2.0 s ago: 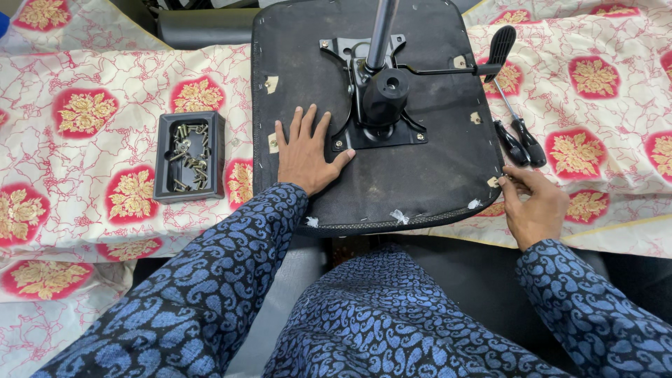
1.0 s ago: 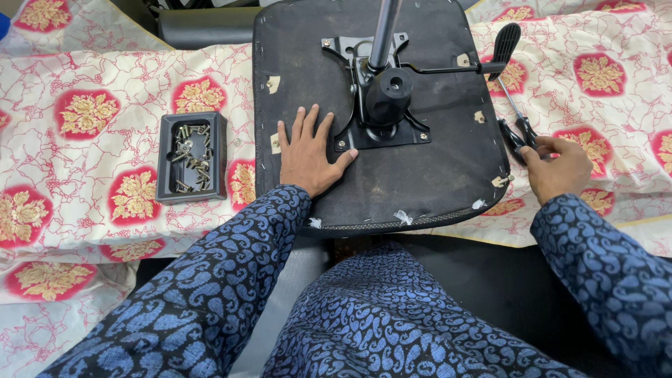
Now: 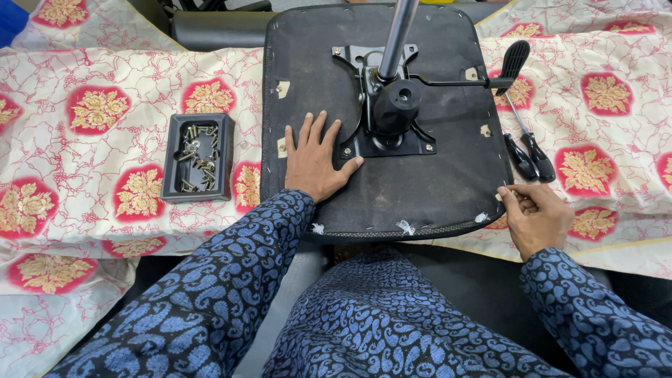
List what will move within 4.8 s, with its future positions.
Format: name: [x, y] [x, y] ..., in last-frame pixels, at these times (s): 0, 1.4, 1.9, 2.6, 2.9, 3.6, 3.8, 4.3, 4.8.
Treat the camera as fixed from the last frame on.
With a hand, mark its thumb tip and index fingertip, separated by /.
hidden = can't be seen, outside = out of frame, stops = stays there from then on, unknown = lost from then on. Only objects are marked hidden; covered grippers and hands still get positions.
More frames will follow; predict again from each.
brass-colored screw: [506, 192] [506, 193] [507, 193] [418, 147] [369, 131] hidden hidden hidden hidden
right hand: [503, 192]/[511, 188] [505, 193]/[518, 193] [504, 191]/[516, 193] [428, 149]/[426, 144] [383, 128]/[377, 127] [371, 142]/[364, 146] [379, 146]/[373, 150] [386, 148]/[381, 152] [375, 139]/[368, 139]

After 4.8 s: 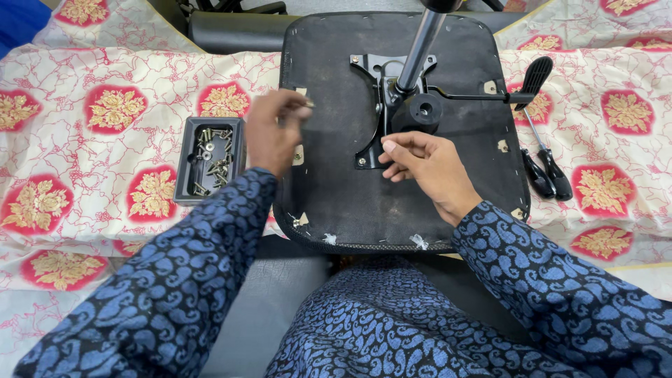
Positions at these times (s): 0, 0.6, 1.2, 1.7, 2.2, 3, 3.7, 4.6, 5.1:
black-handled screwdriver: [531, 167] [531, 167] [531, 167] [531, 167] [531, 167] [535, 166] [648, 179] outside outside
brass-colored screw: [310, 104] [446, 146] [530, 209] [525, 208] [526, 209] [528, 206] [528, 206] [528, 206] [535, 204]
left hand: [306, 113]/[302, 103] [401, 137]/[400, 122] [365, 159]/[351, 127] [365, 159]/[349, 127] [364, 159]/[350, 127] [364, 159]/[349, 128] [417, 194]/[405, 190] [516, 220]/[512, 197] [534, 218]/[532, 195]
right hand: [391, 146]/[383, 145] [463, 151]/[458, 143] [540, 214]/[541, 207] [522, 209]/[533, 208] [521, 209]/[537, 208] [531, 183]/[547, 174] outside outside outside

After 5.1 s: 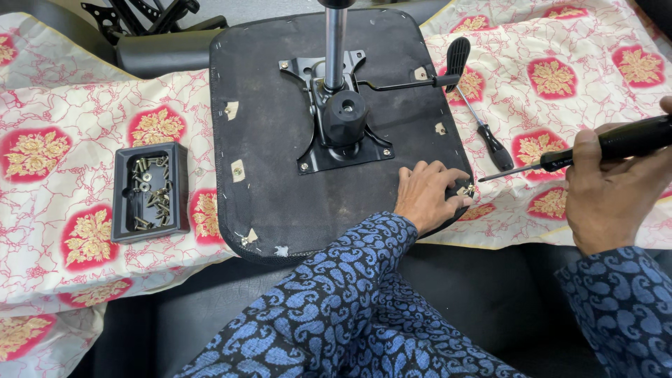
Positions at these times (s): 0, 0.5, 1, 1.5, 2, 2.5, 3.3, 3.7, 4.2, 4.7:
black-handled screwdriver: [572, 156] [556, 160] [552, 162] [534, 164] [536, 156] [535, 159] [535, 158] [531, 161] [534, 168] [535, 157]
left hand: [470, 202]/[466, 180] [469, 195]/[466, 188] [468, 193]/[466, 187] [470, 196]/[465, 189] [470, 195]/[464, 189] [468, 195]/[465, 189] [452, 214]/[460, 195] [451, 213]/[462, 196] stops
right hand: [583, 150]/[648, 126] [555, 147]/[617, 124] [553, 152]/[610, 129] [523, 157]/[574, 132] [523, 147]/[577, 114] [541, 146]/[579, 114] [570, 147]/[607, 99] [554, 140]/[584, 112] [563, 141]/[592, 116] [565, 133]/[586, 113]

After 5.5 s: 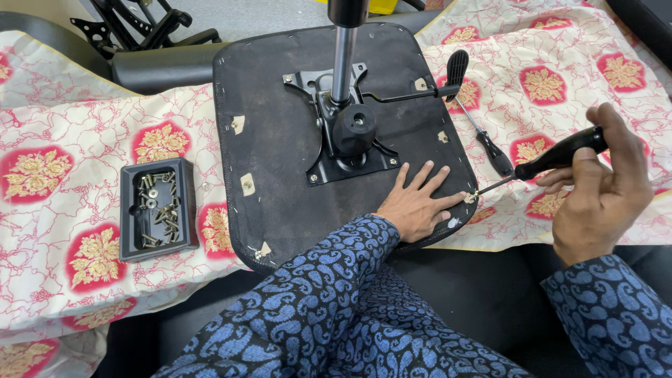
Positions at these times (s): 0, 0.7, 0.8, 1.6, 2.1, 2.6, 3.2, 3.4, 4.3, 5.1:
black-handled screwdriver: [544, 163] [539, 168] [538, 169] [534, 168] [535, 172] [532, 172] [534, 172] [535, 172] [534, 164] [534, 163]
left hand: [449, 217]/[465, 195] [390, 225]/[394, 194] [389, 225]/[393, 194] [388, 224]/[392, 194] [387, 223]/[391, 194] [386, 222]/[391, 193] [386, 222]/[390, 193] [386, 222]/[390, 193] [444, 242]/[469, 198] [442, 241]/[469, 199]
right hand: [583, 151]/[600, 110] [574, 156]/[600, 127] [566, 154]/[592, 129] [571, 160]/[589, 126] [582, 160]/[589, 125] [571, 161]/[591, 126] [587, 163]/[591, 130] [574, 157]/[591, 133] [570, 152]/[579, 118] [555, 137]/[574, 118]

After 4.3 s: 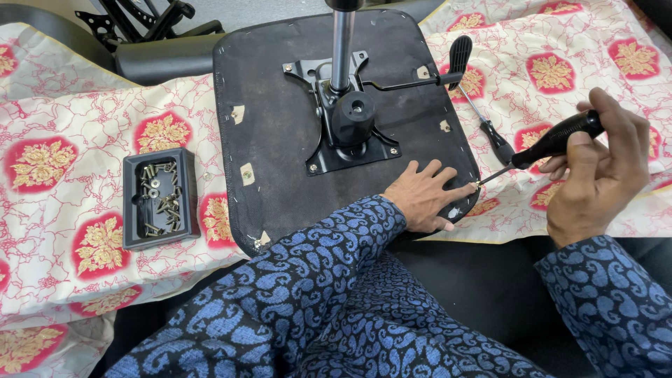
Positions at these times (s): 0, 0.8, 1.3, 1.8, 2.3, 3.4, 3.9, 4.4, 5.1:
left hand: [447, 232]/[474, 187] [445, 231]/[473, 188] [413, 217]/[428, 178] [335, 197]/[327, 164] unknown
right hand: [579, 137]/[589, 101] [563, 121]/[583, 101] [583, 130]/[599, 93] [580, 134]/[596, 96] [571, 123]/[578, 97] [561, 121]/[570, 99] [553, 121]/[572, 108] [552, 119]/[568, 103] [568, 132]/[575, 114]

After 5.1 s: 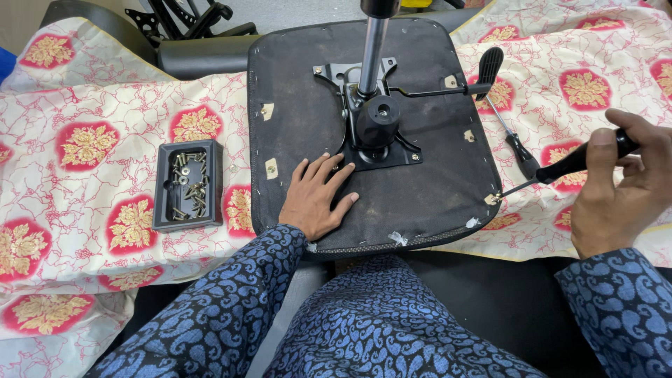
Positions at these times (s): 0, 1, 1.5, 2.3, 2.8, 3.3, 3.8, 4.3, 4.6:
right hand: [600, 146]/[608, 129] [585, 138]/[603, 120] [589, 141]/[609, 120] [606, 138]/[610, 114] [591, 135]/[599, 120] [576, 137]/[594, 122] [581, 136]/[592, 118] [597, 143]/[605, 112] [588, 133]/[596, 117]

